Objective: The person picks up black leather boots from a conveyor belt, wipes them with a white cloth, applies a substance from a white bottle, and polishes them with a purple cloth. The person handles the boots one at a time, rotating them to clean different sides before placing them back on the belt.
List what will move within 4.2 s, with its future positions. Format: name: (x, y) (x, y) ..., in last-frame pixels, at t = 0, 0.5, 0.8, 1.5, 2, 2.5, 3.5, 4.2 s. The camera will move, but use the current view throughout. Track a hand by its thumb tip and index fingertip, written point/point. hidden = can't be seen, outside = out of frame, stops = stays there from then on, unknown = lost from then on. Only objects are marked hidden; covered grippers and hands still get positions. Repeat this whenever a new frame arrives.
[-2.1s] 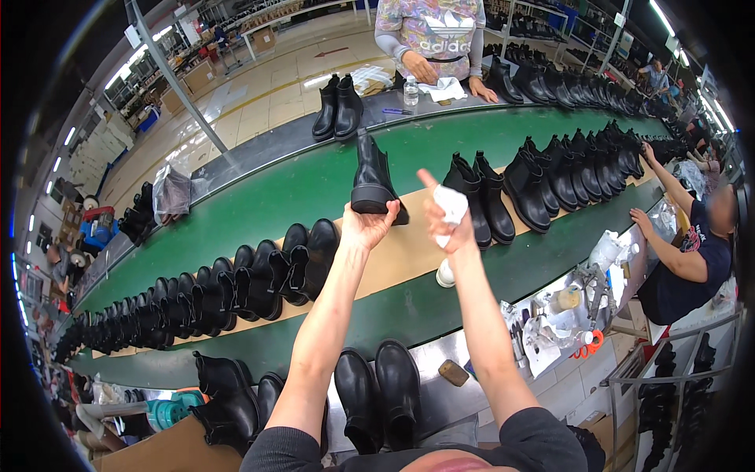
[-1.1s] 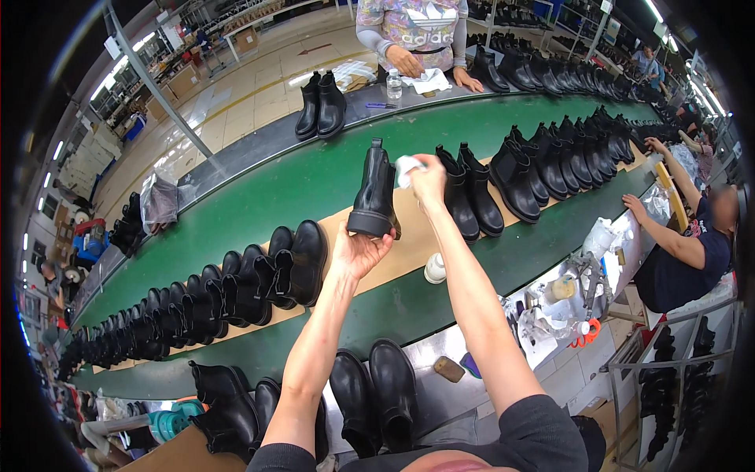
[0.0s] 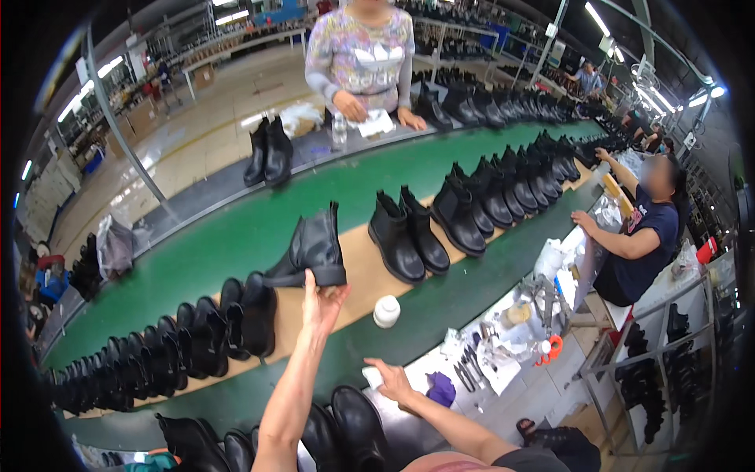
black leather ankle boot: (311, 251) (310, 251) (300, 263) (311, 356) outside hidden hidden hidden
white cloth: (373, 376) (422, 376) (415, 389) stops
left hand: (305, 271)/(325, 268) (314, 277)/(315, 267) (328, 291)/(314, 273) (351, 466)/(313, 437) outside unknown
right hand: (381, 380)/(368, 360) (422, 392)/(427, 361) (382, 386)/(400, 337) (373, 383)/(369, 339) outside outside unknown

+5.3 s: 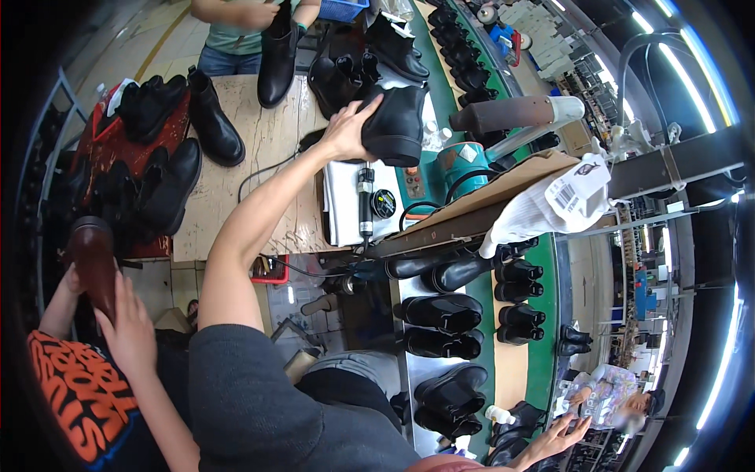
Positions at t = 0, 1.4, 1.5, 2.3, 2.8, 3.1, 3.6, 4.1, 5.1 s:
black leather ankle boot: (387, 123) (550, 351) (556, 382) (513, 396) (508, 404) (518, 409) (536, 406) (509, 375) (540, 397)
purple cloth: (448, 451) (448, 451) (448, 451) (486, 454) (506, 413) (511, 413) (511, 429) (496, 399) (528, 414)
left hand: (370, 156)/(382, 93) (517, 381)/(550, 335) (525, 394)/(576, 364) (494, 391)/(533, 387) (488, 400)/(520, 406) (497, 404)/(527, 409) (517, 397)/(545, 404) (513, 368)/(499, 365) (536, 391)/(538, 379)
right hand: (575, 416)/(592, 417) (429, 463)/(430, 460) (427, 470)/(426, 469) (488, 458)/(489, 459) (497, 422)/(505, 415) (502, 423)/(507, 417) (518, 428)/(519, 424) (502, 399)/(504, 399) (522, 416)/(531, 414)

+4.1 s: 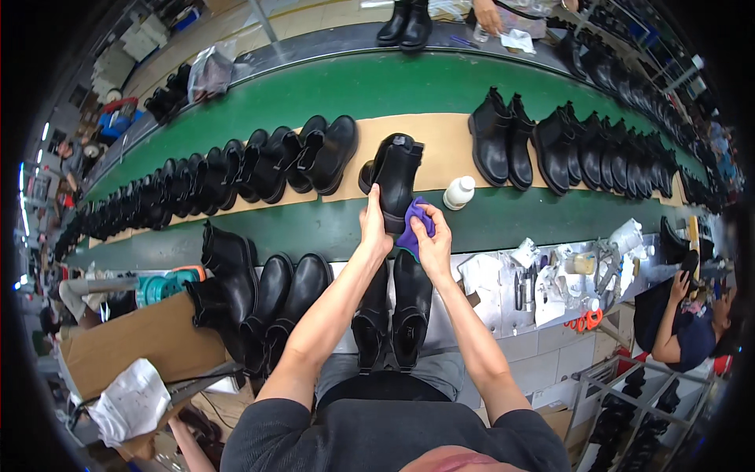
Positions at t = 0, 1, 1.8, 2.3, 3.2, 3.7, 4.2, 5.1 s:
black leather ankle boot: (394, 179) (420, 154) (423, 149) (400, 130) (390, 122) (367, 93) (392, 78) (415, 68)
purple cloth: (414, 227) (432, 209) (465, 148) (423, 117) (421, 147) (430, 200) (336, 293) (480, 200)
left hand: (373, 185)/(379, 191) (397, 173)/(383, 159) (396, 160)/(413, 156) (382, 148)/(406, 144) (368, 146)/(396, 142) (347, 117)/(372, 106) (386, 91)/(373, 98) (412, 70)/(385, 80)
right hand: (416, 217)/(421, 206) (432, 220)/(434, 202) (457, 159)/(461, 143) (423, 131)/(418, 115) (418, 160)/(410, 145) (423, 203)/(423, 192) (308, 281)/(296, 201) (483, 207)/(481, 196)

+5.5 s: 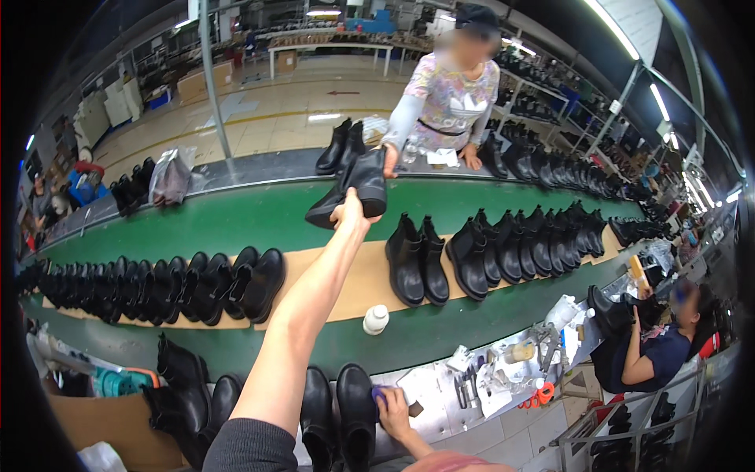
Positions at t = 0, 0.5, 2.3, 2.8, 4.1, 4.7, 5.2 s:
black leather ankle boot: (356, 189) (367, 162) (528, 178) stops
purple cloth: (379, 396) (379, 400) (402, 393) (424, 386) (427, 393) stops
small white bottle: (376, 320) (376, 320) (376, 320) (376, 320) (538, 314) (561, 315) (532, 354)
left hand: (352, 187)/(341, 213) (381, 168)/(354, 170) (307, 356)/(295, 329) (318, 382)/(295, 366) (307, 378)/(292, 365) stops
right hand: (379, 398)/(382, 391) (379, 402)/(382, 393) (396, 395)/(404, 380) (407, 398)/(423, 379) (546, 304)/(563, 291) (564, 304)/(581, 297) (540, 346)/(557, 326)

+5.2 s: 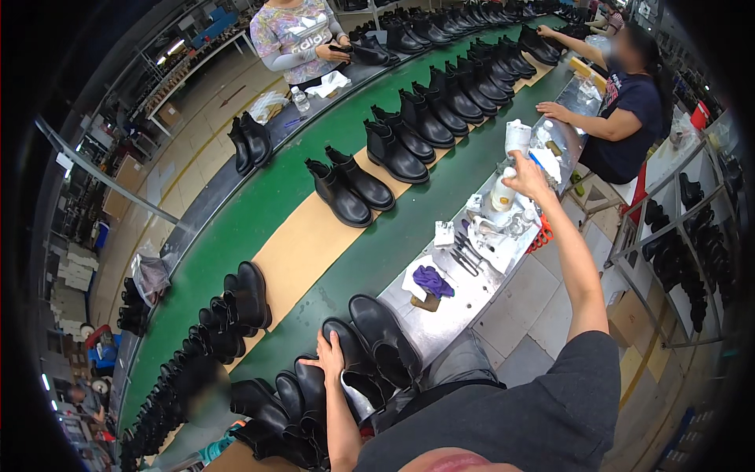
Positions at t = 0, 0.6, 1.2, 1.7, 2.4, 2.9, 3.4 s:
left hand: (333, 333)/(320, 332) (333, 334)/(321, 332) (349, 315)/(303, 302) (310, 328)/(287, 322) (340, 355)/(333, 344) (363, 374)/(340, 365) (364, 373)/(340, 365)
right hand: (507, 180)/(512, 153) (489, 194)/(500, 157) (324, 358)/(318, 293) (400, 349)/(392, 322) (415, 341)/(407, 323) stops

